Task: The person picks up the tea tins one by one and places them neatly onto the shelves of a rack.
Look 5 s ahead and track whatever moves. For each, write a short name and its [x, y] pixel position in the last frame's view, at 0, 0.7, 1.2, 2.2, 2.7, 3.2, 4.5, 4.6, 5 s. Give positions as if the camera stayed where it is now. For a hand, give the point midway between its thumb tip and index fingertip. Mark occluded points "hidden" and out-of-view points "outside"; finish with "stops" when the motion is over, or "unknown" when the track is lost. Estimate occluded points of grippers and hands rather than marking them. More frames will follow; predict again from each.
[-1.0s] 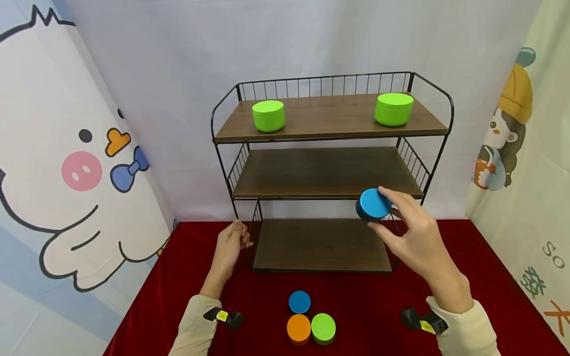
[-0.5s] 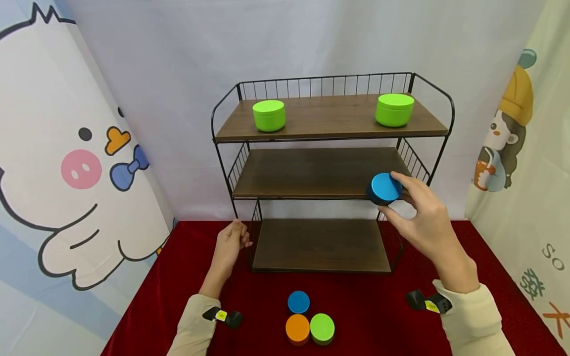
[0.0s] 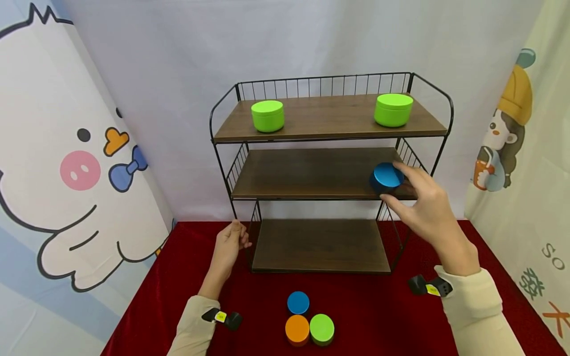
right hand: [379, 182] [376, 180] [376, 180] [385, 204] [365, 240] [354, 264] [341, 295] [340, 297] [329, 308]

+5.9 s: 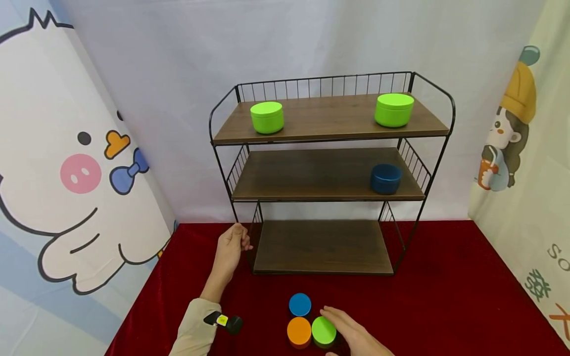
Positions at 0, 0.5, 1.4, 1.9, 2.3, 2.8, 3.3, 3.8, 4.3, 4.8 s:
small green tea tin: [324, 331] [324, 331] [324, 331] [324, 329] [326, 327] [327, 320] [322, 306] [313, 293] [304, 270] [298, 254]
right hand: [316, 320] [313, 322] [315, 321] [317, 320] [318, 317] [320, 311] [315, 298] [307, 286] [298, 266] [293, 251]

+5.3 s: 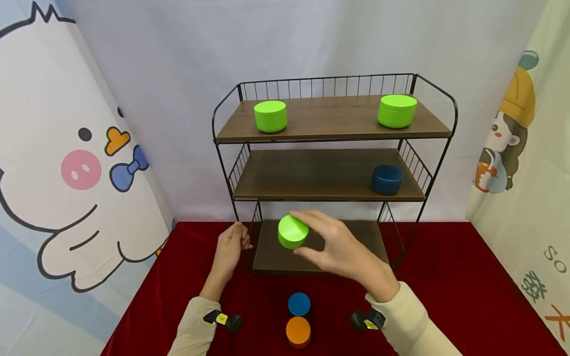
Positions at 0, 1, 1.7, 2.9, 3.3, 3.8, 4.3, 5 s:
small green tea tin: [293, 231] [281, 192] [277, 182] stops
right hand: [288, 229] [278, 193] [276, 183] [273, 180] [274, 180] [275, 179] [290, 195] [305, 237]

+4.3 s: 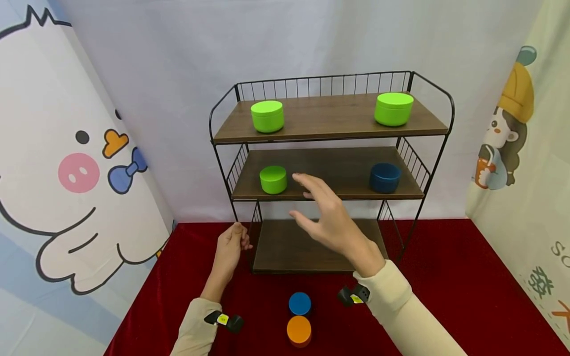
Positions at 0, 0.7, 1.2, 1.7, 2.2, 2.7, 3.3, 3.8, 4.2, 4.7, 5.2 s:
right hand: [288, 195] [303, 237] [308, 270] [310, 285] [311, 292] [306, 294] [301, 293] [298, 297] stops

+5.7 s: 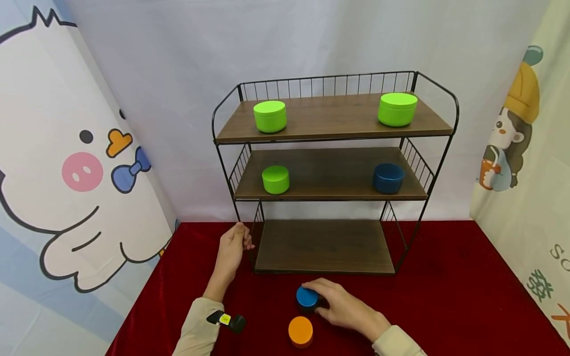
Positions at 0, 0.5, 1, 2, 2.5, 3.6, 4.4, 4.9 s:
small blue tea tin: [307, 298] [316, 287] [326, 274] [349, 255] [357, 253] [363, 254] stops
right hand: [303, 291] [311, 279] [321, 268] [343, 252] [350, 249] [356, 251] stops

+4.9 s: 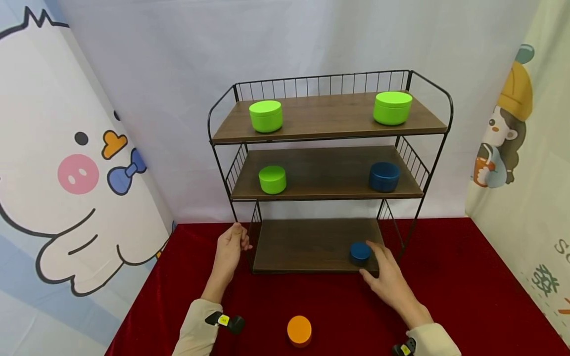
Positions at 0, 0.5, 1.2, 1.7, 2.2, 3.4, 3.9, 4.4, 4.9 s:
right hand: [356, 251] [350, 260] [330, 284] [323, 294] [314, 303] [294, 319] [289, 322] stops

